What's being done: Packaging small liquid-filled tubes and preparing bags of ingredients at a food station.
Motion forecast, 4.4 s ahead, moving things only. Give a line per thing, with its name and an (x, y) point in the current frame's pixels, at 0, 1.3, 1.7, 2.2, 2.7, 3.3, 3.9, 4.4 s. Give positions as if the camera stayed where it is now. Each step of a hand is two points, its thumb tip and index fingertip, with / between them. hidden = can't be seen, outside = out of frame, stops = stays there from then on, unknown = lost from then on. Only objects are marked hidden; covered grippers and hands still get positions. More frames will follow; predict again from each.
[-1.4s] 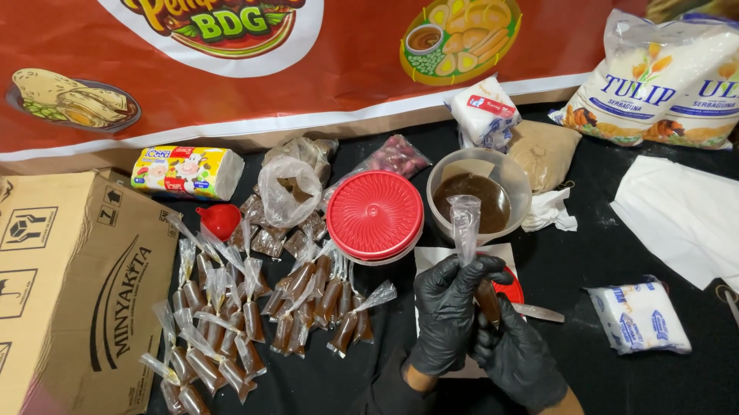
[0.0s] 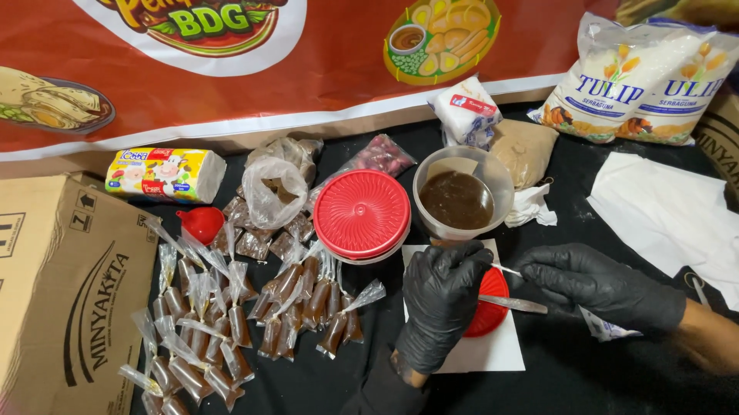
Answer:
small clear plastic tube of brown sauce: (476, 267) (494, 262) (489, 276) (491, 272) (486, 262) (500, 265) (484, 255) (495, 257)
left hand: (474, 256)/(486, 251) (478, 278)/(483, 271) (477, 277)/(481, 269) (474, 271)/(475, 269) (473, 271)/(473, 262) (487, 276)/(489, 269) (480, 265)/(471, 258) (479, 268)/(479, 261)
right hand: (524, 272)/(515, 290) (500, 274)/(495, 271) (503, 276)/(495, 277) (519, 268)/(520, 251) (488, 281)/(499, 255) (507, 281)/(511, 262) (499, 270)/(500, 269) (500, 267)/(501, 262)

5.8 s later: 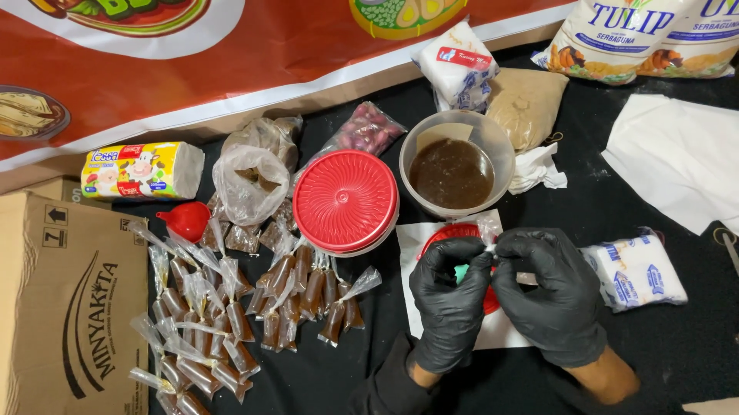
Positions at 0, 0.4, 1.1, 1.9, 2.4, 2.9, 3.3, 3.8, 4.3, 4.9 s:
left hand: (485, 255)/(480, 250) (479, 253)/(482, 251) (479, 251)/(478, 248) (483, 251)/(475, 243) (478, 235)/(467, 229) (486, 249)/(484, 249) (479, 245)/(481, 241) (477, 245)/(479, 240) (487, 242)/(487, 244) (477, 243)/(476, 239)
right hand: (509, 257)/(503, 248) (507, 255)/(502, 244) (505, 247)/(503, 240) (497, 248)/(499, 241) (490, 254)/(490, 253) (497, 242)/(498, 243) (488, 253)/(489, 249) (488, 247)/(488, 250) (495, 242)/(494, 240) (495, 244)/(494, 242)

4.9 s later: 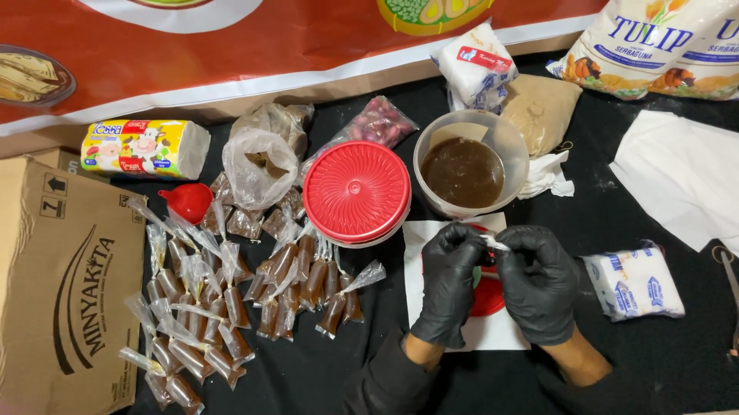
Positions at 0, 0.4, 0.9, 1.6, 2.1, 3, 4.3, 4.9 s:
small clear plastic tube of brown sauce: (488, 239) (489, 231) (496, 259) (504, 252) (514, 269) (538, 288) (258, 285) hidden
white plastic packet with red label and blue print: (634, 284) (634, 284) (634, 284) (634, 284) (634, 284) (634, 284) (634, 284) (649, 285)
left hand: (487, 241)/(487, 237) (484, 242)/(484, 233) (495, 259)/(503, 244) (493, 252)/(502, 245) (511, 269)/(519, 264) (553, 291)/(555, 287) (292, 252)/(290, 250) (291, 273)/(280, 255)
right hand: (505, 243)/(504, 240) (508, 238)/(504, 235) (530, 258)/(529, 254) (546, 251)/(549, 241) (558, 249)/(561, 248) (596, 254)/(612, 259) (536, 321)/(532, 309) (612, 294)/(678, 267)

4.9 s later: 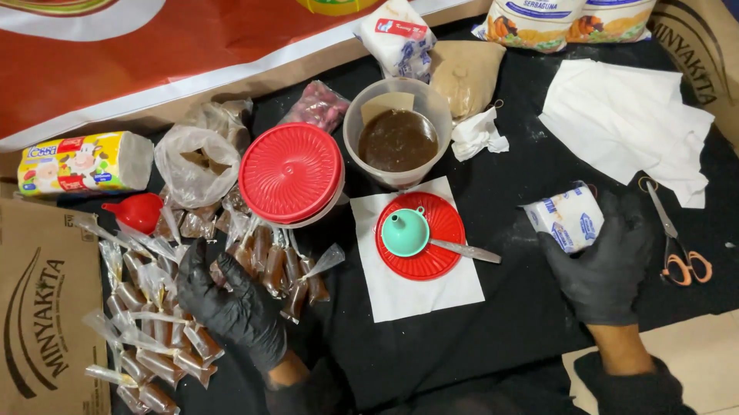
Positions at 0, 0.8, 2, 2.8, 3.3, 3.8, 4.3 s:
white plastic packet with red label and blue print: (568, 220) (534, 244) (523, 211) (511, 200) (502, 189) (508, 193) (510, 190)
left hand: (225, 258)/(212, 243) (544, 244)/(525, 201) (515, 237)/(475, 172) (512, 243)/(468, 173) (503, 230)/(451, 172) (517, 231)/(464, 170) (521, 239)/(464, 158)
right hand: (542, 235)/(592, 200) (593, 217)/(565, 190) (537, 274)/(578, 214) (549, 259)/(555, 242) (528, 256)/(528, 233) (529, 244)/(525, 237) (537, 253)/(538, 240)

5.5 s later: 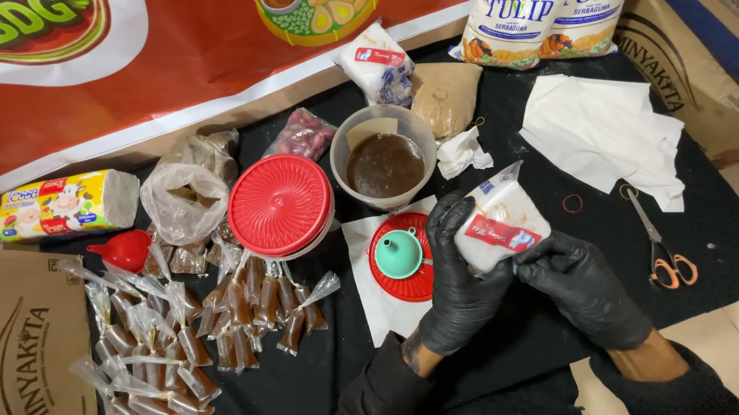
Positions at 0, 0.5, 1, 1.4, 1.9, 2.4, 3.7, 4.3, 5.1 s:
left hand: (511, 249)/(464, 205) (520, 258)/(486, 206) (522, 259)/(485, 206) (506, 255)/(472, 202) (508, 248)/(493, 210) (506, 253)/(465, 209) (505, 255)/(476, 220) (506, 253)/(486, 217) (499, 254)/(472, 217)
right hand: (517, 272)/(520, 262) (532, 270)/(524, 268) (534, 260)/(536, 260) (531, 275)/(520, 262) (516, 242)/(521, 258) (525, 254)/(533, 263) (517, 268)/(519, 271) (515, 263)/(523, 259) (519, 266)/(515, 254)

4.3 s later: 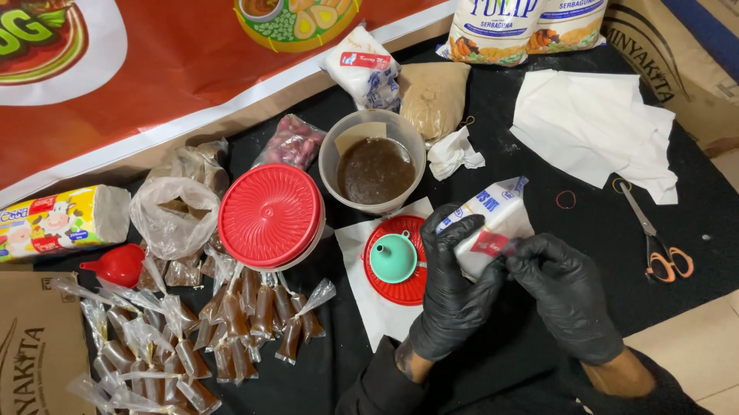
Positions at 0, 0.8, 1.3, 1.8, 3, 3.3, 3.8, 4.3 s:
white plastic packet with red label and blue print: (490, 228) (494, 232) (501, 233) (466, 230) (529, 251) (531, 247) (541, 255) (528, 247)
left hand: (497, 258)/(475, 222) (490, 259)/(461, 223) (501, 263)/(478, 225) (445, 230)/(422, 196) (530, 279)/(487, 226) (519, 269)/(487, 217) (518, 265)/(488, 207) (496, 251)/(475, 202)
right hand: (510, 265)/(517, 260) (513, 268)/(509, 256) (523, 270)/(522, 272) (543, 309)/(536, 310) (637, 246)/(667, 209) (705, 210)/(721, 210) (671, 243)/(709, 190) (728, 246)/(723, 223)

